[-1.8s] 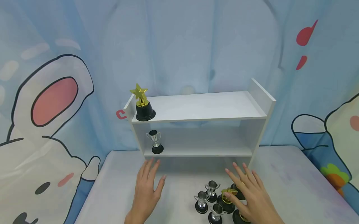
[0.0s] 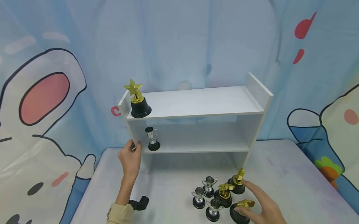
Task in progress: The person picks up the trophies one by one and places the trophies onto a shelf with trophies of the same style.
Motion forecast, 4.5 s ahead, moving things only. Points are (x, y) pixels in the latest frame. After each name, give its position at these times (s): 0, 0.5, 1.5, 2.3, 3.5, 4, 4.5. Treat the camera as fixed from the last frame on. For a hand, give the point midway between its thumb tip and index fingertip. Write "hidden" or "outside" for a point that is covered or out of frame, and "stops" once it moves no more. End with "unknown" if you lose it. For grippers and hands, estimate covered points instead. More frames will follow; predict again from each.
gold star trophy with black base: (242, 210) (242, 210) (241, 210) (244, 213) (220, 187) (201, 169) (189, 159)
right hand: (245, 192) (248, 201) (245, 206) (248, 210) (229, 187) (215, 170) (203, 160)

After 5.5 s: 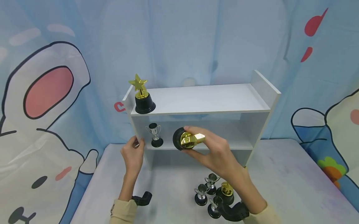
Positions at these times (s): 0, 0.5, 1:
gold star trophy with black base: (186, 139) (180, 120) (178, 98)
right hand: (195, 141) (187, 122) (185, 105)

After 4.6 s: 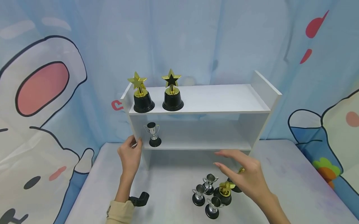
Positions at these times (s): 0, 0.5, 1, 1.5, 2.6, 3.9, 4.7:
gold star trophy with black base: (224, 193) (224, 193) (224, 193) (224, 193) (224, 192) (230, 192) (222, 172)
right hand: (225, 158) (230, 169) (233, 175) (237, 183) (234, 190) (237, 192) (229, 172)

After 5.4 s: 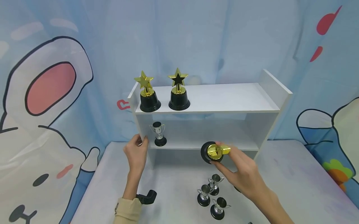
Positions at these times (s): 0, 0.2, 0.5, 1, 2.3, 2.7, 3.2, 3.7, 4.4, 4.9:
gold star trophy with black base: (214, 152) (214, 145) (215, 135) (216, 122) (210, 91) stops
right hand: (224, 152) (224, 145) (224, 135) (226, 127) (218, 96) (223, 94) (236, 108) (244, 127) (250, 156) (249, 164)

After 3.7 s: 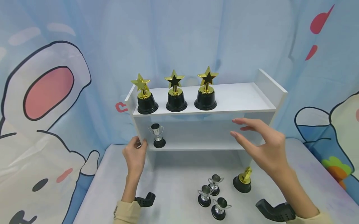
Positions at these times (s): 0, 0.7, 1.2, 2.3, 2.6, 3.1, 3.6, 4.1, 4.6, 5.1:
right hand: (241, 127) (248, 155) (247, 164) (249, 168) (250, 170) (249, 175) (251, 177) (252, 179) (253, 178) (253, 175)

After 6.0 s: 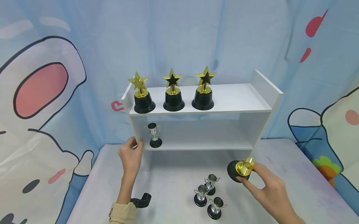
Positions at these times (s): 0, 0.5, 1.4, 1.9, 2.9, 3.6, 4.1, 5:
gold star trophy with black base: (241, 169) (241, 161) (250, 128) (247, 106) (235, 90) stops
right hand: (249, 170) (250, 163) (255, 128) (252, 106) (241, 94) (249, 102) (235, 139) (223, 171)

